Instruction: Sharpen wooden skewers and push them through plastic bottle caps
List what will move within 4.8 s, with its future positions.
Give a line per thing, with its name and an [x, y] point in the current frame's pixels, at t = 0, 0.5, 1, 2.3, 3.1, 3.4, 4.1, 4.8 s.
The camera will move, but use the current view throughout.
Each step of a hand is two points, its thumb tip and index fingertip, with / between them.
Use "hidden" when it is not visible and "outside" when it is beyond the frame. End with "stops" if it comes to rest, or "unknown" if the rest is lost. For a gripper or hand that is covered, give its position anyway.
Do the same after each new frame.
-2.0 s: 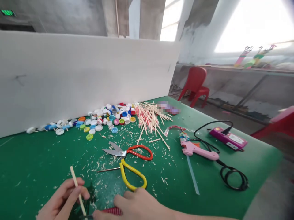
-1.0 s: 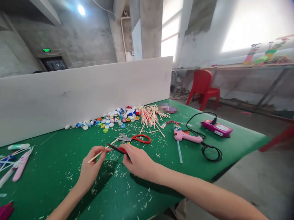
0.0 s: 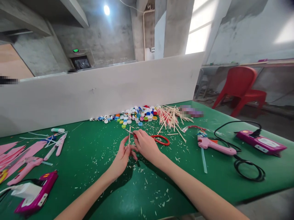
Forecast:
wooden skewer: [129, 141] [125, 145] [123, 146] [123, 145] [124, 146] [124, 147] stops
red-handled utility knife: [135, 135] [132, 140] [129, 143] stops
left hand: [130, 145]/[130, 138] [127, 143]/[127, 145] [128, 143]/[125, 150] [130, 142]/[126, 149] [131, 143]/[130, 148] [131, 143]/[127, 150] [132, 145]/[127, 152] [127, 143]/[128, 147]
right hand: [135, 137]/[133, 135] [136, 142]/[132, 140] [127, 144]/[130, 141] [131, 142]/[134, 141] [131, 143]/[132, 141] [132, 143]/[134, 141] [132, 144]/[134, 143] [129, 145]/[134, 144]

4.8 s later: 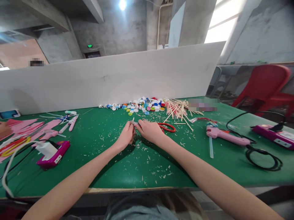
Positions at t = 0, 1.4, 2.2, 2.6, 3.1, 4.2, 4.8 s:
left hand: [135, 123]/[135, 128] [141, 125]/[134, 132] [141, 127]/[139, 131] stops
right hand: [136, 125]/[141, 126] [140, 126]/[143, 126] [141, 129]/[141, 128] [140, 128]/[142, 129] [140, 126]/[143, 125] [142, 128]/[143, 128] [143, 128]/[144, 129]

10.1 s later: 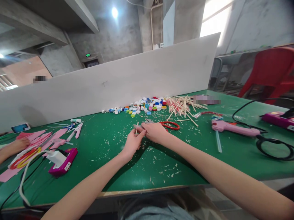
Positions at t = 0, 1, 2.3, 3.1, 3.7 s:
left hand: [146, 129]/[142, 133] [145, 129]/[138, 136] [139, 126]/[137, 134] [145, 127]/[141, 132] [145, 128]/[141, 133]

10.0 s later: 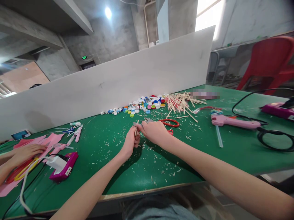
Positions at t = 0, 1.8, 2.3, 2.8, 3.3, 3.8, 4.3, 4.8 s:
left hand: [137, 125]/[137, 134] [138, 125]/[136, 133] [140, 126]/[138, 132] [145, 128]/[140, 133] [145, 127]/[141, 133] [143, 128]/[137, 137] [139, 125]/[138, 134] [138, 126]/[137, 135]

